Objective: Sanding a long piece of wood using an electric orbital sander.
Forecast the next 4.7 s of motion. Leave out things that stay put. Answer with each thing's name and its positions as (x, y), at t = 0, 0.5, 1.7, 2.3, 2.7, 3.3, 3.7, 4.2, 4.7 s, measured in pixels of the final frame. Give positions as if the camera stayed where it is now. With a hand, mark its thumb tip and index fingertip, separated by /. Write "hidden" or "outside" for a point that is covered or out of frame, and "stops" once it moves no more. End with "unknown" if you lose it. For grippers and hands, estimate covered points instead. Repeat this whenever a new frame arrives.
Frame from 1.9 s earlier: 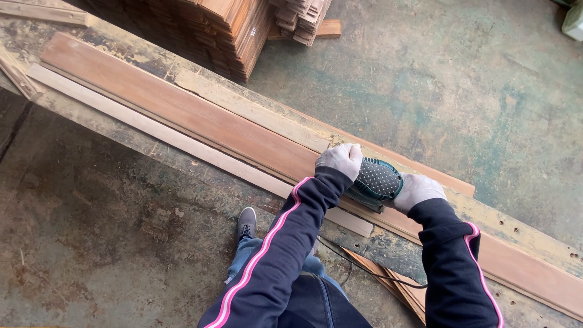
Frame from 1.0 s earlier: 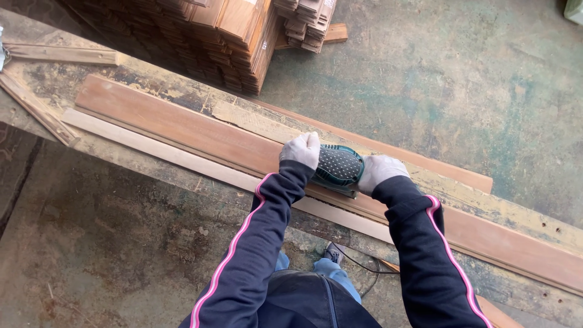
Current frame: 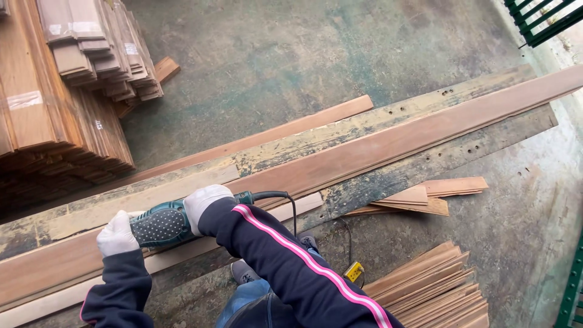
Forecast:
teal and black electric orbital sander: (162, 226) (310, 190) (370, 171) (357, 177) (341, 181) (309, 186) (271, 195) (225, 203) (177, 230)
left hand: (128, 213)/(143, 214) (278, 175)/(279, 179) (335, 162)/(338, 170) (320, 170)/(323, 175) (299, 175)/(304, 180) (265, 179)/(273, 182) (221, 188)/(232, 192) (170, 199)/(187, 201) (128, 218)/(145, 222)
right hand: (198, 224)/(201, 216) (347, 189)/(343, 184) (382, 179)/(370, 159) (371, 184)/(369, 170) (352, 187)/(353, 175) (325, 189)/(325, 178) (286, 207)/(293, 189) (240, 219)/(250, 195) (189, 240)/(201, 219)

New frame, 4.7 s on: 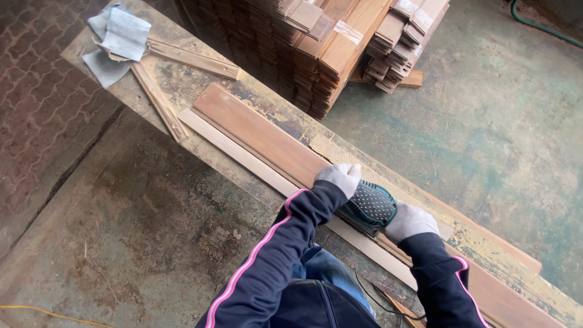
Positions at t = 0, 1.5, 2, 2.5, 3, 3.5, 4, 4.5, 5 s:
teal and black electric orbital sander: (372, 203) (325, 169) (310, 157) (299, 150) (278, 129) (257, 114) (227, 108) (343, 193) (386, 222)
left hand: (356, 165)/(351, 174) (318, 129)/(314, 142) (301, 122)/(301, 128) (292, 113)/(292, 124) (270, 95)/(271, 106) (250, 77)/(250, 95) (222, 75)/(225, 93) (341, 159)/(327, 173) (372, 182)/(364, 194)
right hand: (378, 220)/(392, 214) (335, 182)/(342, 173) (320, 169)/(325, 161) (308, 162)/(315, 158) (286, 139)/(294, 137) (267, 127)/(276, 123) (247, 124)/(252, 125) (357, 210)/(361, 197) (391, 237)/(402, 230)

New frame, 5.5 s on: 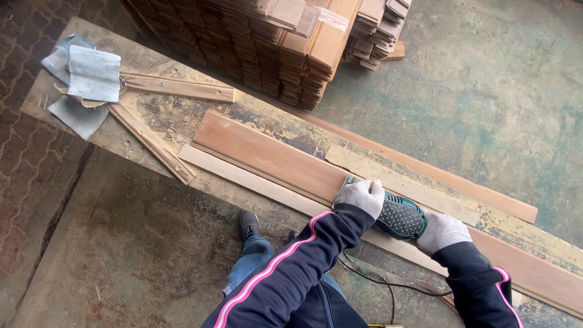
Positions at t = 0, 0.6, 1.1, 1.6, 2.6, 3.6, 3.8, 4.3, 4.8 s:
teal and black electric orbital sander: (399, 217) (386, 210) (375, 204) (364, 195) (324, 175) (272, 147) (269, 148) (310, 171) (388, 204)
left hand: (375, 181)/(372, 192) (362, 174)/(360, 184) (352, 168)/(350, 178) (339, 160)/(338, 169) (297, 137)/(302, 150) (247, 109)/(252, 124) (247, 111)/(252, 125) (285, 133)/(287, 150) (361, 166)/(359, 177)
right hand: (404, 234)/(411, 218) (393, 225)/(401, 213) (388, 218)/(391, 204) (377, 209)/(382, 199) (334, 186)/(344, 178) (289, 161)/(295, 151) (287, 163)/(294, 152) (329, 185)/(332, 175) (398, 215)/(404, 206)

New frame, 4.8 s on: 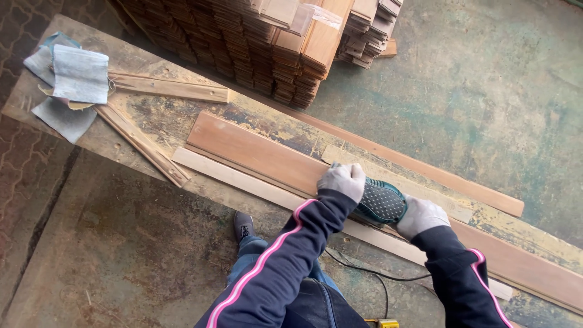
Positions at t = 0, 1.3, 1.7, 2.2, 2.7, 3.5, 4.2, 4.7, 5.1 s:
teal and black electric orbital sander: (381, 202) (354, 179) (303, 155) (236, 128) (223, 122) (362, 179) (395, 208) (311, 180) (248, 148)
left hand: (355, 165)/(353, 176) (329, 142)/(330, 153) (274, 119)/(279, 131) (206, 93)/(214, 116) (194, 86)/(201, 107) (338, 139)/(339, 150) (373, 169)/(370, 180) (289, 143)/(292, 154) (223, 108)/(231, 130)
right hand: (391, 213)/(396, 204) (361, 195)/(375, 186) (310, 171)/(324, 161) (250, 140)/(260, 132) (234, 140)/(248, 132) (362, 197)/(379, 189) (401, 222)/(408, 212) (320, 192)/(329, 183) (261, 161)/(271, 150)

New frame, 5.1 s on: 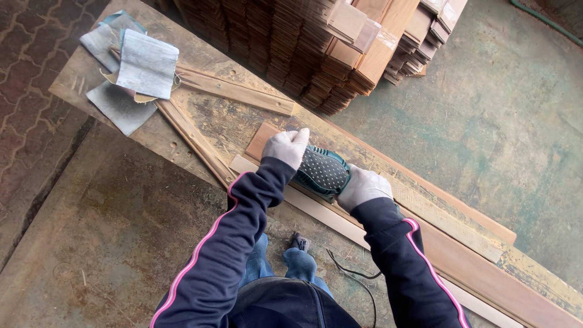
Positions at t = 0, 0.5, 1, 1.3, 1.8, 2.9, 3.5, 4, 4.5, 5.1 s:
teal and black electric orbital sander: (322, 171) (268, 163) (382, 214) (445, 248) (522, 302) (414, 231) (405, 225) (396, 215) (384, 205) (371, 192)
left hand: (305, 128)/(304, 148) (246, 129)/(251, 137) (375, 175)/(372, 187) (440, 217)/(433, 212) (531, 290)/(508, 276) (411, 201)/(400, 205) (399, 193)/(389, 199) (388, 183)/(376, 193) (375, 171)/(365, 182) (361, 158)/(355, 166)
right hand: (337, 187)/(344, 176) (302, 183)/(302, 176) (409, 237)/(407, 229) (460, 265)/(459, 254) (512, 309)/(515, 297) (428, 249)/(431, 243) (422, 243)/(421, 232) (411, 233)/(414, 222) (402, 224)/(403, 213) (394, 213)/(394, 204)

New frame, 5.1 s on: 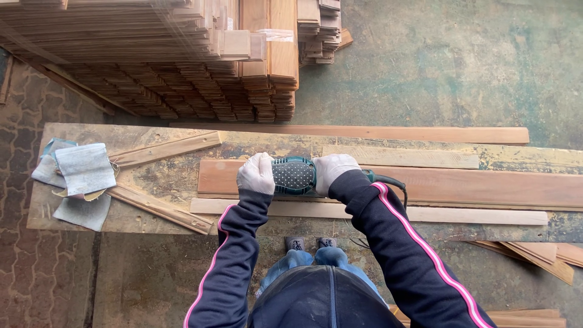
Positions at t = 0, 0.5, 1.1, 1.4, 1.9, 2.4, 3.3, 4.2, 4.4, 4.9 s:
teal and black electric orbital sander: (292, 176) (292, 176) (340, 180) (438, 191) (535, 195) (510, 187) (451, 178) (413, 175) (397, 173) (360, 171)
left hand: (265, 154)/(270, 162) (265, 156)/(272, 162) (313, 156)/(319, 161) (423, 170)/(419, 168) (561, 216)/(511, 177) (537, 212)/(485, 176) (473, 204)/(423, 170) (431, 200)/(387, 167) (414, 196)/(370, 165) (371, 194)/(332, 162)
right hand: (320, 183)/(319, 175) (321, 183)/(321, 175) (373, 192)/(372, 187) (455, 201)/(450, 191) (536, 208)/(535, 195) (515, 199)/(514, 189) (461, 189)/(461, 177) (423, 187)/(428, 173) (407, 186)/(413, 173) (372, 184)/(377, 171)

